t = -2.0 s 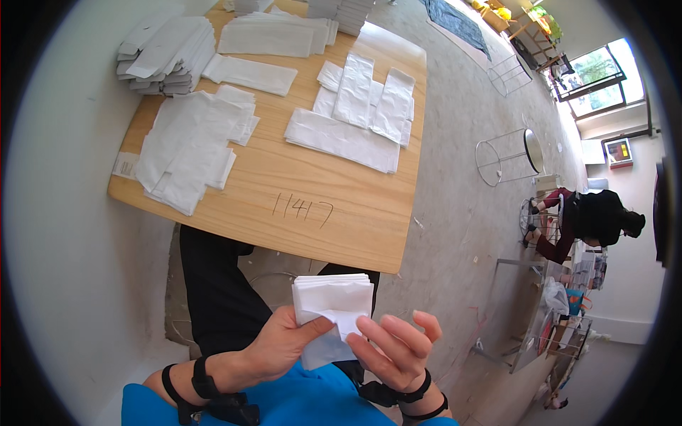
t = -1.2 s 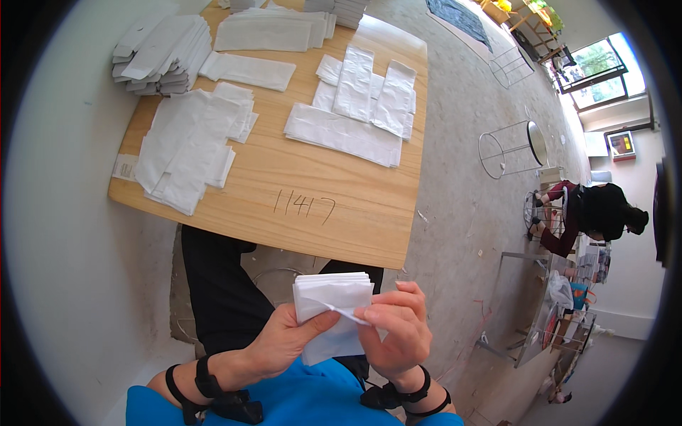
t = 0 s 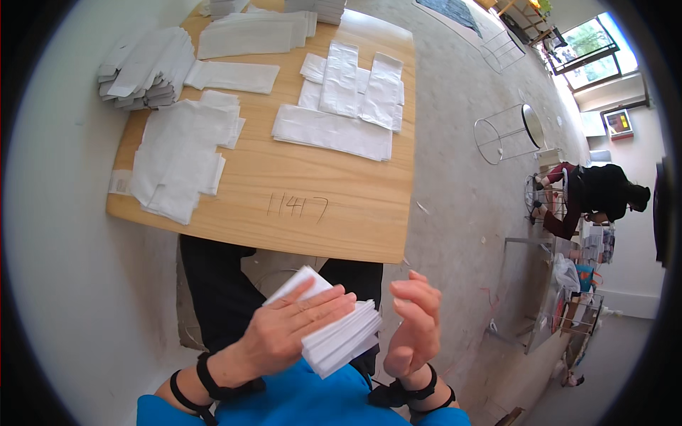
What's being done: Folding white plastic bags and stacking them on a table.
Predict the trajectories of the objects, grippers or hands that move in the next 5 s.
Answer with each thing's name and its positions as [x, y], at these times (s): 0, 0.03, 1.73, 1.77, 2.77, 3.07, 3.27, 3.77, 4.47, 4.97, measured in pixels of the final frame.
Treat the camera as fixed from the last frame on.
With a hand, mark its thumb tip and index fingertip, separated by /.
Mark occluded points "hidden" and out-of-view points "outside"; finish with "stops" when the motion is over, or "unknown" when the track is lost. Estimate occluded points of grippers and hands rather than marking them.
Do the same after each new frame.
small bundle of folded white bags: [325, 323] [325, 320] [320, 290] [321, 286] [318, 296] [316, 295] [315, 294] [310, 294] [262, 192] [276, 139]
left hand: [323, 321]/[343, 306] [323, 323]/[345, 309] [292, 309]/[334, 294] [290, 298]/[335, 282] [317, 321]/[330, 307] [314, 319]/[327, 302] [312, 318]/[325, 306] [306, 307]/[319, 302] [252, 196]/[264, 185] [240, 140]/[244, 132]
right hand: [379, 351]/[379, 311] [394, 350]/[391, 306] [345, 299]/[342, 292] [345, 301]/[342, 294] [347, 315]/[354, 307] [342, 304]/[354, 287] [337, 311]/[344, 299] [342, 307]/[363, 286] [288, 212]/[283, 201] [297, 143]/[297, 140]

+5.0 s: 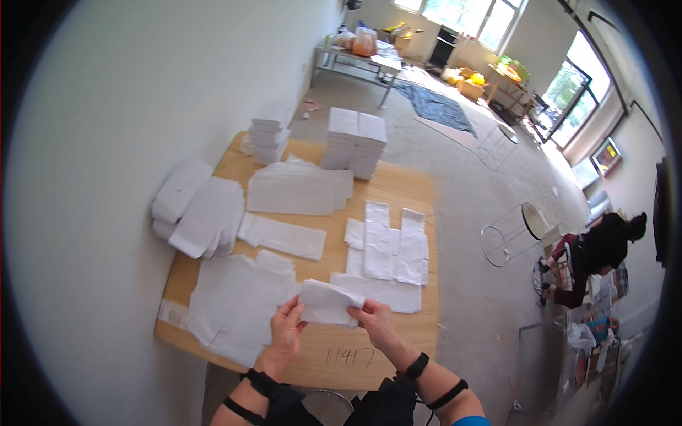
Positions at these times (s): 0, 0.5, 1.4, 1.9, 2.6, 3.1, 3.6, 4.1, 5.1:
small bundle of folded white bags: [330, 304] [400, 189] stops
long flat stack of white bags: [376, 294] [376, 294] [376, 294] [368, 296] [386, 303] [387, 304] [385, 302] [380, 306] [384, 309]
left hand: [301, 305]/[301, 295] [319, 347]/[325, 338] [315, 336]/[311, 325] [332, 301]/[316, 295] [315, 321]/[314, 321] [344, 304]/[334, 302] [336, 300]/[324, 298] [336, 302]/[324, 301] [339, 311]/[329, 312]
right hand: [349, 308]/[348, 303] [413, 197]/[412, 195] [438, 268]/[444, 267] [397, 305]/[410, 304] [365, 309]/[376, 304] [364, 305]/[369, 306] [417, 309]/[427, 309] [413, 311]/[419, 310] [386, 319]/[393, 318]

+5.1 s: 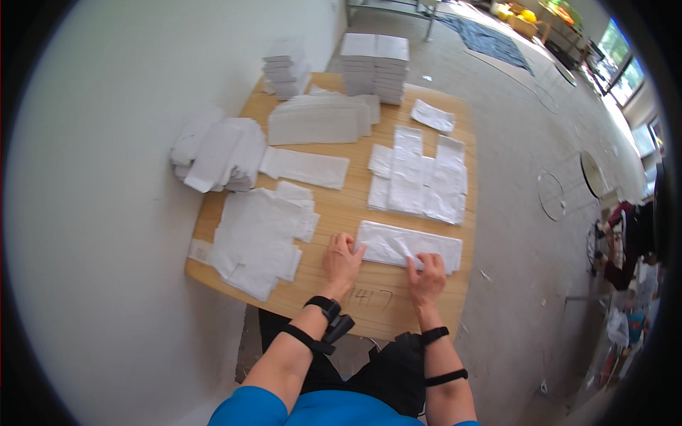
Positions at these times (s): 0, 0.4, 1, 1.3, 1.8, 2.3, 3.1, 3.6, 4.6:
long flat stack of white bags: [269, 245] [269, 245] [269, 245] [269, 245] [269, 245] [273, 244] [270, 244] [267, 242] [395, 299]
left hand: [362, 246]/[352, 246] [350, 249]/[343, 250] [270, 288]/[265, 282] [266, 281]/[258, 274] [260, 280]/[244, 274] [263, 281]/[249, 275] [262, 280]/[254, 273] [265, 284]/[259, 278] [361, 296]/[365, 289]
right hand: [413, 260]/[421, 259] [425, 262]/[430, 263] [371, 303]/[371, 300] [379, 312]/[379, 308] [360, 321]/[359, 318] [357, 322]/[357, 319] [354, 326]/[354, 322] [307, 317]/[307, 313] [432, 297]/[431, 290]

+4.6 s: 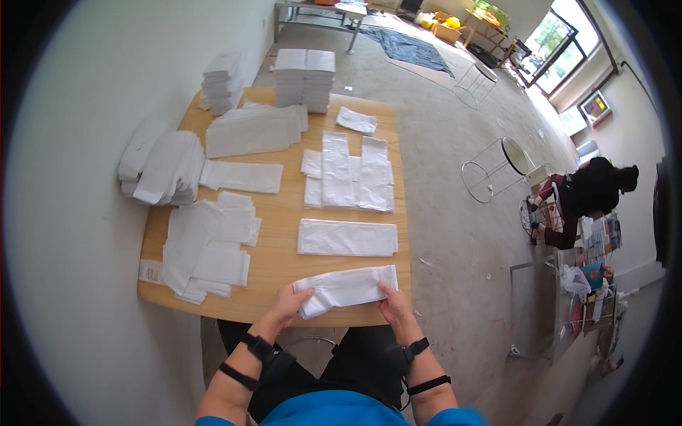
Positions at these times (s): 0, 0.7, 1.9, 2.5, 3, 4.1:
long flat stack of white bags: [345, 289] [355, 250] [347, 254] [348, 254] [352, 252] [348, 255]
left hand: [313, 291]/[315, 285] [317, 252]/[317, 247] [285, 267]/[279, 259] [295, 269]/[283, 259] [293, 266]/[280, 256] [286, 252]/[278, 253]
right hand: [379, 281]/[377, 276] [382, 253]/[380, 250] [367, 265]/[371, 261] [389, 264]/[395, 264] [385, 263]/[392, 261] [363, 262]/[367, 257]

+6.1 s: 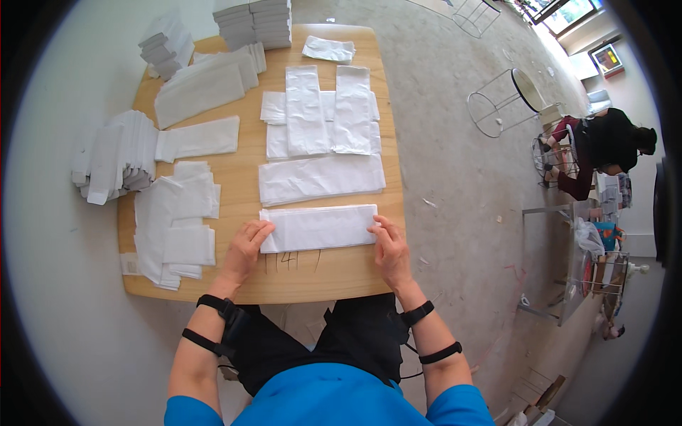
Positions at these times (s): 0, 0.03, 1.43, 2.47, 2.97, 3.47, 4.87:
single white plastic bag: hidden hidden hidden hidden [320, 219] [330, 225] [329, 264]
left hand: [258, 241]/[271, 229] [259, 241]/[271, 230] [273, 224]/[268, 219] [275, 241]/[267, 234] [263, 239]/[263, 237] [281, 234]/[285, 235] [277, 272]/[274, 277]
right hand: [382, 238]/[375, 229] [380, 240]/[373, 231] [376, 228]/[383, 223] [324, 230]/[338, 221] [294, 223]/[301, 222] [331, 236]/[298, 239] [298, 282]/[301, 276]

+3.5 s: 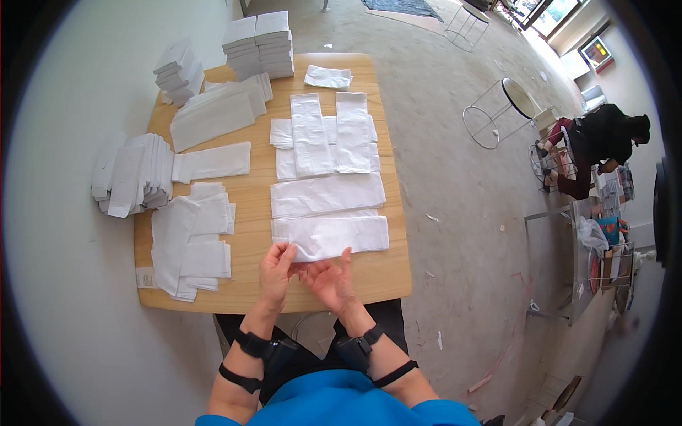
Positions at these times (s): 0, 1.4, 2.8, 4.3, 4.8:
single white plastic bag: [337, 237] [337, 275] [348, 281] [301, 290] [300, 295]
loose white plastic strip: hidden hidden [450, 256] [343, 332] [340, 336]
left hand: [293, 246]/[296, 247] [289, 284]/[286, 289] [297, 316]/[285, 282] [287, 311]/[284, 279] [285, 315]/[280, 283]
right hand: [339, 248]/[308, 252] [309, 293]/[311, 286] [478, 268]/[478, 263] [346, 318]/[337, 312] [330, 323]/[322, 321]

